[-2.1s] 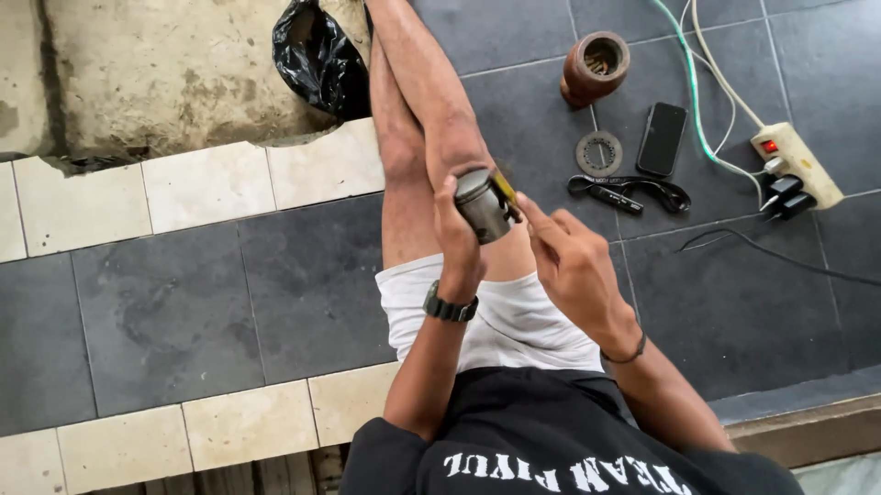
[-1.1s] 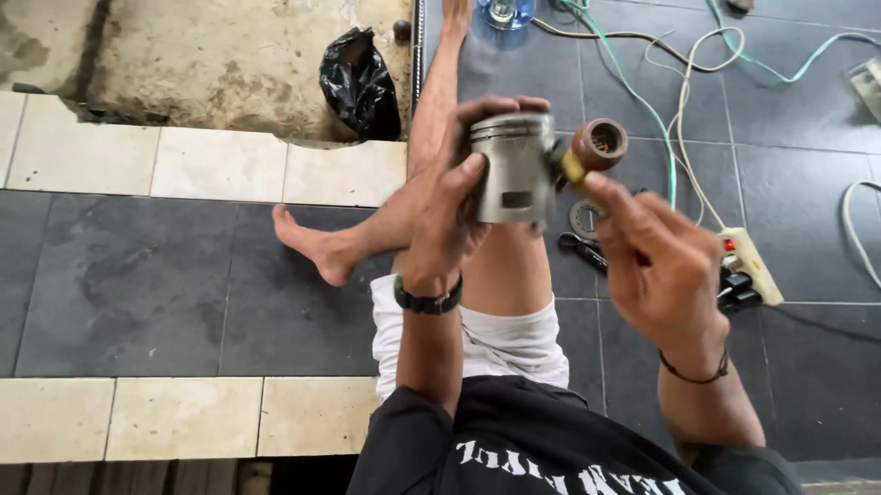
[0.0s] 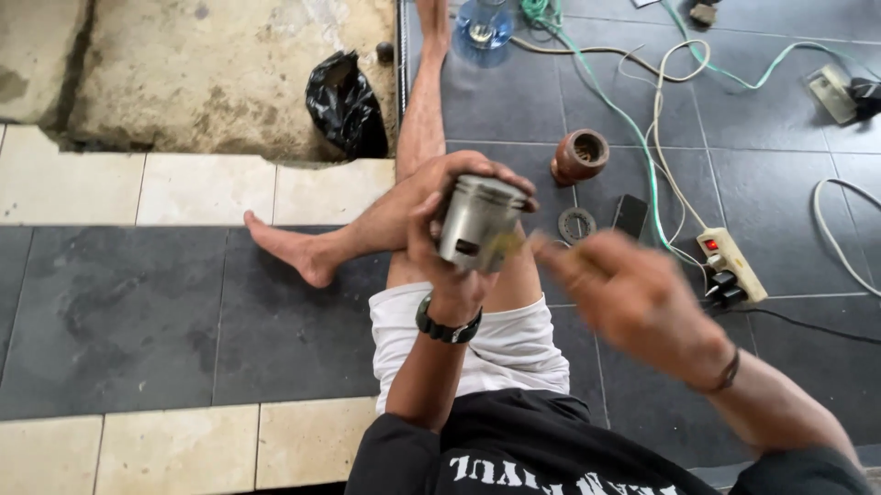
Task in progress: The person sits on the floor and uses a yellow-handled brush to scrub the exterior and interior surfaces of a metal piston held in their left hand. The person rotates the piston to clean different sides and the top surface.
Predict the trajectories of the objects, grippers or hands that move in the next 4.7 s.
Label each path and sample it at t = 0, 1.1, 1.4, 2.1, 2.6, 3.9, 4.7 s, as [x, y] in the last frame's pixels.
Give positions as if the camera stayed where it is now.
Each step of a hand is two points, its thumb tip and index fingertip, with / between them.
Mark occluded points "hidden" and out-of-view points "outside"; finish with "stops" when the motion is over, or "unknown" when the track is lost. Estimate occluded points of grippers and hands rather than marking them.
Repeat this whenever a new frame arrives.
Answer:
silver metal piston: [480, 223] [482, 234] [476, 246] [495, 242] [489, 240] [518, 237] [543, 231]
yellow-handled wire brush: [530, 247] [523, 294] [552, 251] [550, 259] [561, 238] [551, 273] [576, 242]
left hand: [437, 198]/[485, 177] [435, 234]/[481, 187] [419, 220]/[478, 199] [444, 223]/[500, 205] [434, 222]/[492, 187] [469, 233]/[529, 200] [478, 245]/[545, 198]
right hand: [563, 268]/[543, 240] [571, 311]/[532, 297] [595, 293]/[572, 293] [610, 263]/[560, 254] [621, 241]/[577, 234] [611, 275]/[557, 264] [627, 253]/[584, 232]

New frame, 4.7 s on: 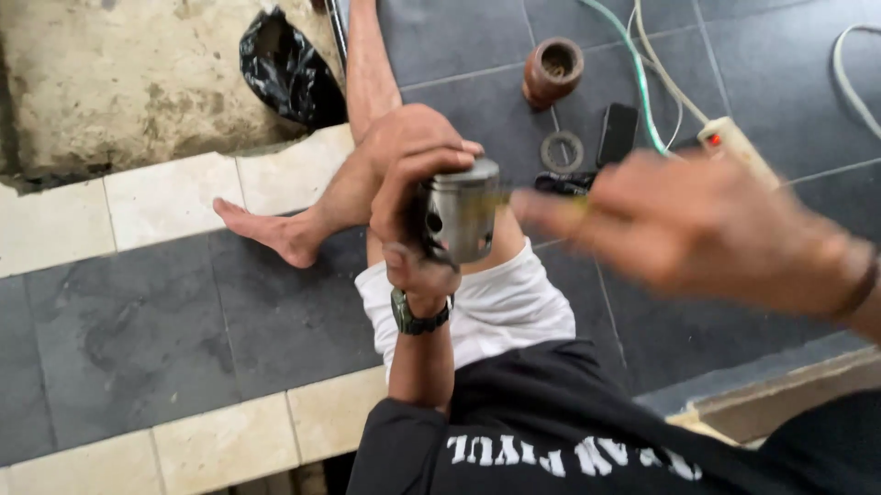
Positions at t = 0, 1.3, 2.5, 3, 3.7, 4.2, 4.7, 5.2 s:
silver metal piston: [463, 210] [490, 213] [478, 176] [437, 170] [422, 179] [427, 184] [426, 185] [318, 274]
yellow-handled wire brush: [520, 202] [541, 207] [557, 179] [508, 189] [457, 248] [472, 232] [477, 223] [370, 287]
left hand: [381, 251]/[467, 165] [407, 272]/[495, 166] [408, 180]/[470, 105] [383, 149]/[430, 112] [370, 162]/[411, 126] [372, 166]/[417, 128] [374, 166]/[419, 127] [263, 278]/[281, 227]
right hand: [581, 201]/[522, 193] [589, 215]/[549, 205] [481, 251]/[519, 130] [529, 216]/[506, 179] [478, 261]/[481, 264] [493, 248]/[495, 265] [499, 239]/[506, 265] [401, 294]/[414, 311]

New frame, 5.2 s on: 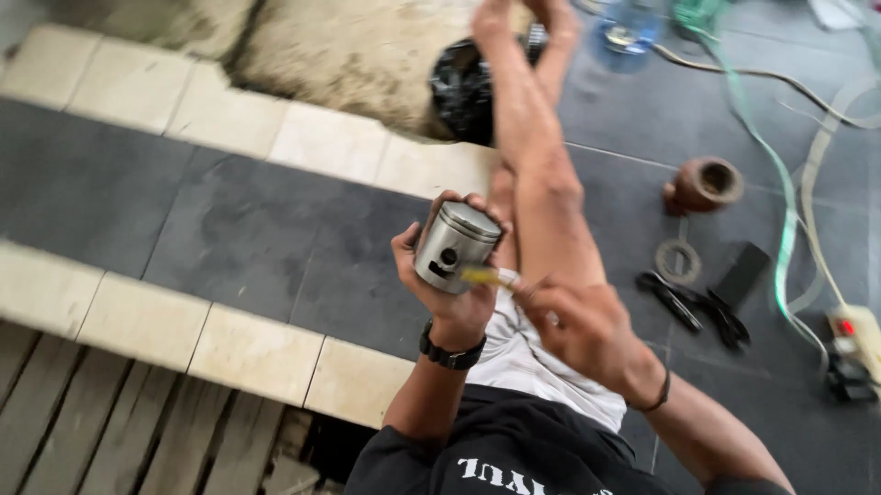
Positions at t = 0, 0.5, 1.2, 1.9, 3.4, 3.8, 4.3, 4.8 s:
silver metal piston: [456, 247] [386, 263] [384, 264] [389, 263] [389, 258] [394, 259] [403, 257] [417, 255]
yellow-handled wire brush: [497, 279] [434, 310] [435, 299] [456, 283] [447, 280] [454, 263] [456, 259] [474, 260]
left hand: [412, 229]/[452, 197] [347, 250]/[376, 222] [345, 251]/[373, 221] [347, 251]/[377, 221] [347, 246]/[379, 213] [357, 247]/[388, 215] [357, 244]/[392, 212] [372, 243]/[408, 212]
right hand: [521, 298]/[523, 317] [470, 333]/[452, 315] [468, 326]/[464, 319] [487, 302]/[498, 328] [472, 304]/[472, 308] [480, 276]/[471, 285] [476, 274]/[476, 281] [491, 282]/[484, 284]

